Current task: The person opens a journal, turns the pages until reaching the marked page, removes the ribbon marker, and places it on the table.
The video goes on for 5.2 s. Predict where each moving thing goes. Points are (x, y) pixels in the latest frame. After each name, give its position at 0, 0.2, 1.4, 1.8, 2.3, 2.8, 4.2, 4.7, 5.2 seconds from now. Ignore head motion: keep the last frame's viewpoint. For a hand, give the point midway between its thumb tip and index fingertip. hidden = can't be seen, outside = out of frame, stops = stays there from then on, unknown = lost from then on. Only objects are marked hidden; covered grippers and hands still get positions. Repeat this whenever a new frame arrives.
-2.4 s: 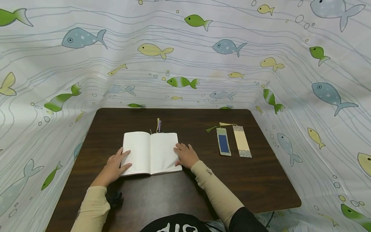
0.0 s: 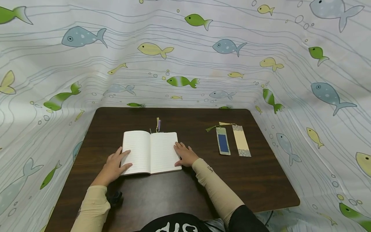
left hand: (127, 159) (126, 159) (126, 159) (126, 157) (120, 152) (121, 154) (125, 158) (124, 157) (121, 152)
right hand: (170, 156) (171, 156) (167, 147) (157, 149) (144, 167) (149, 167) (172, 152) (165, 148) (144, 161)

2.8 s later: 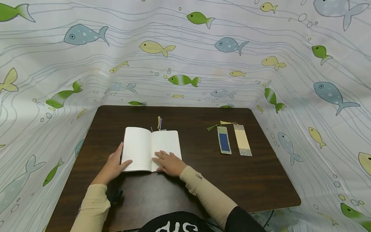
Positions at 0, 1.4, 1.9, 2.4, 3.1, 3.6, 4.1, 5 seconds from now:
left hand: (123, 153) (126, 156) (126, 155) (123, 150) (124, 153) (128, 158) stops
right hand: (150, 165) (173, 151) (166, 146) (145, 159) (145, 165) (165, 156) (170, 155) (158, 147)

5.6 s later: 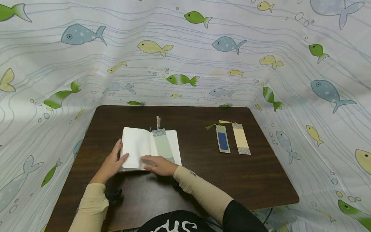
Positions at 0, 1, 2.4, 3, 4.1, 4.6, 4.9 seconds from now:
pale green bookmark with yellow tassel: (163, 146) (163, 151) (205, 144) (208, 146) stops
left hand: (120, 147) (126, 158) (126, 159) (126, 160) (125, 158) (126, 158) (125, 155)
right hand: (138, 163) (159, 150) (201, 144) (169, 161) (170, 160) (167, 154) (151, 152)

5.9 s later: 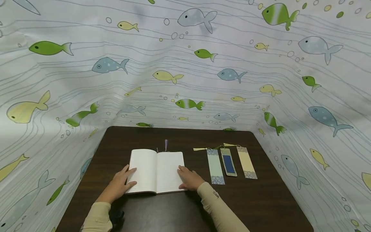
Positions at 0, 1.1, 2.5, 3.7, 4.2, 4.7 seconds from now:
left hand: (132, 178) (133, 177) (133, 178) (133, 176) (128, 167) (133, 176)
right hand: (174, 180) (173, 172) (168, 181) (170, 164) (149, 184) (158, 185)

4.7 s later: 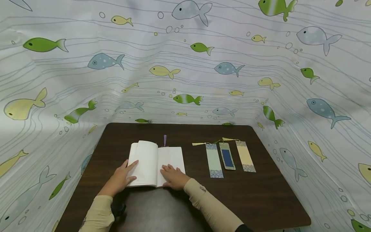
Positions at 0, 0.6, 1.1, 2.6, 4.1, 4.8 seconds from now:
red bookmark with purple tassel: hidden hidden hidden (164, 161) (195, 160) (195, 160)
left hand: (132, 171) (132, 176) (132, 176) (134, 175) (134, 176) (141, 164)
right hand: (156, 180) (177, 173) (177, 169) (153, 177) (193, 166) (196, 158)

